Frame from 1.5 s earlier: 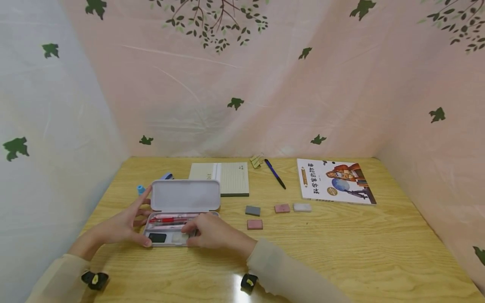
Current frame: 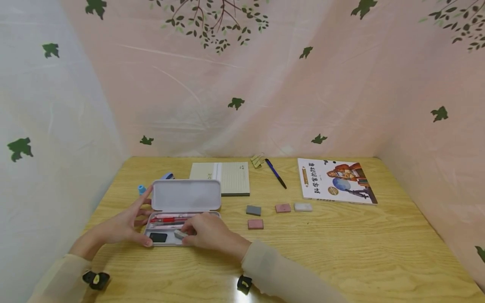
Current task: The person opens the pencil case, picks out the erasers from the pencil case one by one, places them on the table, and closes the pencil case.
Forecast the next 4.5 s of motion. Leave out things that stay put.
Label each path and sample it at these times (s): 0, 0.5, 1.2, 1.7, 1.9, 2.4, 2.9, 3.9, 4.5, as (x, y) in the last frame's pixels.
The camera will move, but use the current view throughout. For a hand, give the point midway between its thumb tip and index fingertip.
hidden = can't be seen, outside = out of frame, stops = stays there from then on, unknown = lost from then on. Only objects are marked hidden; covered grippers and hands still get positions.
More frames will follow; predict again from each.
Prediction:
off-white eraser: (181, 235) (187, 234) (227, 223) (266, 220) (276, 222) (285, 223) stops
right hand: (182, 237) (188, 231) (230, 219) (270, 216) (279, 218) (288, 219) (289, 216) (254, 204) (189, 228)

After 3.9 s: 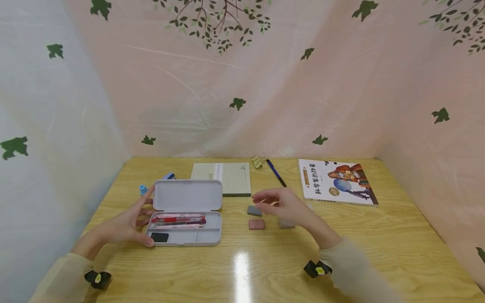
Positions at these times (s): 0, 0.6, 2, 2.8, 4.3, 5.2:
black eraser: (160, 237) (160, 237) (160, 237) (157, 237) (192, 215) (279, 206)
right hand: (255, 203) (191, 228) (169, 237) (161, 239) (199, 213) (286, 204)

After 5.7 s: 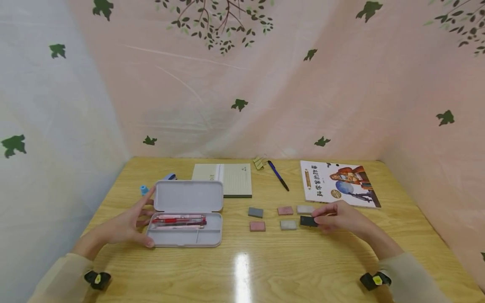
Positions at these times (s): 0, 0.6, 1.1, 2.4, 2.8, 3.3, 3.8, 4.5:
white hinged pencil case: (186, 215) (186, 215) (186, 215) (186, 214) (185, 216) (182, 225) (181, 229) (182, 230)
right hand: (314, 219) (315, 220) (315, 209) (223, 202) (221, 203) (215, 210) (214, 217) (215, 223)

